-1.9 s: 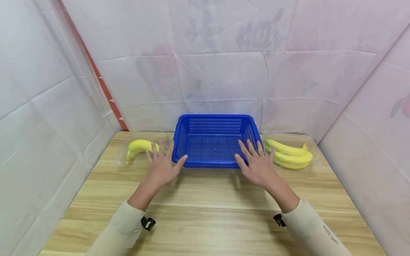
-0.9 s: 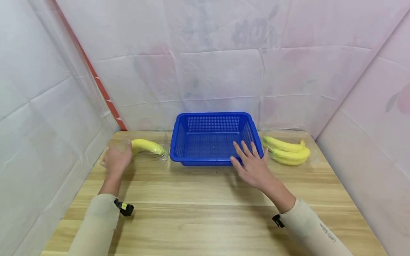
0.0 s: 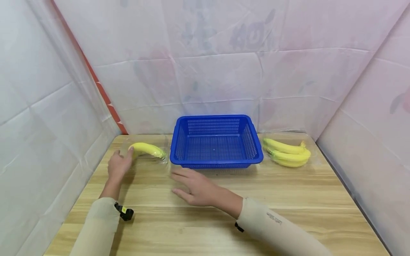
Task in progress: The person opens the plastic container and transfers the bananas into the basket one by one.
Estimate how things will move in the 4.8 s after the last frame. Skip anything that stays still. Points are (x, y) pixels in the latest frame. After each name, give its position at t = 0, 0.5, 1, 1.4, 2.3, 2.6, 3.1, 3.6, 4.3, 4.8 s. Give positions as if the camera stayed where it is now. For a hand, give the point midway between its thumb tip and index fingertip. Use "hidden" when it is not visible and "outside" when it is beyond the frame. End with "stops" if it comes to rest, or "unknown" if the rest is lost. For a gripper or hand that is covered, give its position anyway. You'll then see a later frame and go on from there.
clear plastic clamshell container: (143, 151) (143, 152) (143, 152) (144, 152) (143, 152) (144, 153) (145, 155) (145, 157) (143, 163) (143, 168)
yellow banana bunch: (145, 148) (145, 148) (144, 148) (145, 148) (144, 148) (145, 150) (145, 152) (145, 154) (144, 161) (144, 164)
left hand: (124, 149) (124, 149) (124, 150) (124, 150) (125, 150) (125, 151) (124, 154) (124, 157) (123, 163) (122, 168)
right hand: (173, 184) (164, 164) (166, 152) (167, 152) (167, 153) (167, 154) (167, 157) (168, 160) (168, 167) (168, 171)

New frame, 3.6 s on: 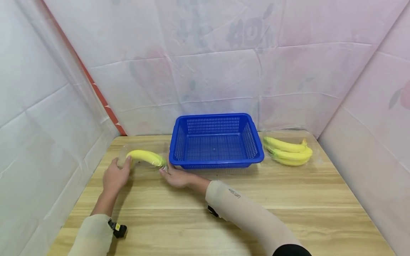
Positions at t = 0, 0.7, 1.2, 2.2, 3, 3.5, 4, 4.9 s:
clear plastic clamshell container: (143, 159) (142, 165) (142, 169) (143, 178) (148, 189) (156, 191) (167, 191) (190, 193)
yellow banana bunch: (143, 155) (143, 162) (143, 165) (144, 175) (149, 184) (156, 186) (167, 185) (191, 186)
left hand: (122, 158) (121, 165) (121, 169) (120, 177) (123, 186) (131, 187) (144, 189) (168, 192)
right hand: (167, 161) (167, 168) (167, 172) (170, 183) (175, 196) (185, 197) (199, 195) (226, 198)

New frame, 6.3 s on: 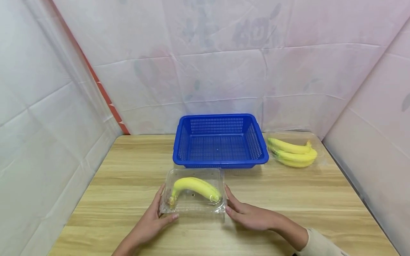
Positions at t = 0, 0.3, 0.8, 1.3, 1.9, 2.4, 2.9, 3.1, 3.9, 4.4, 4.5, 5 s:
right hand: (229, 197) (230, 195) (227, 190) (215, 190) (215, 193) (213, 194) (209, 197) (202, 200) (190, 198) unknown

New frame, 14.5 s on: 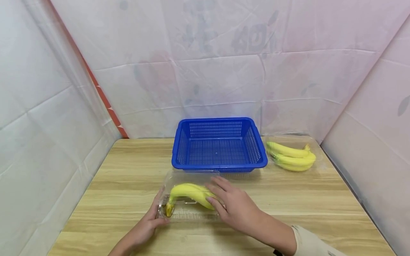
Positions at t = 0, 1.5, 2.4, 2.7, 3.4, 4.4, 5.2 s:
yellow banana bunch: (190, 191) (190, 191) (190, 191) (190, 191) (190, 202) (189, 200) (190, 191)
left hand: (170, 203) (169, 212) stops
right hand: (210, 194) (209, 155) (221, 157) (223, 167) (192, 199) (190, 206) (196, 196)

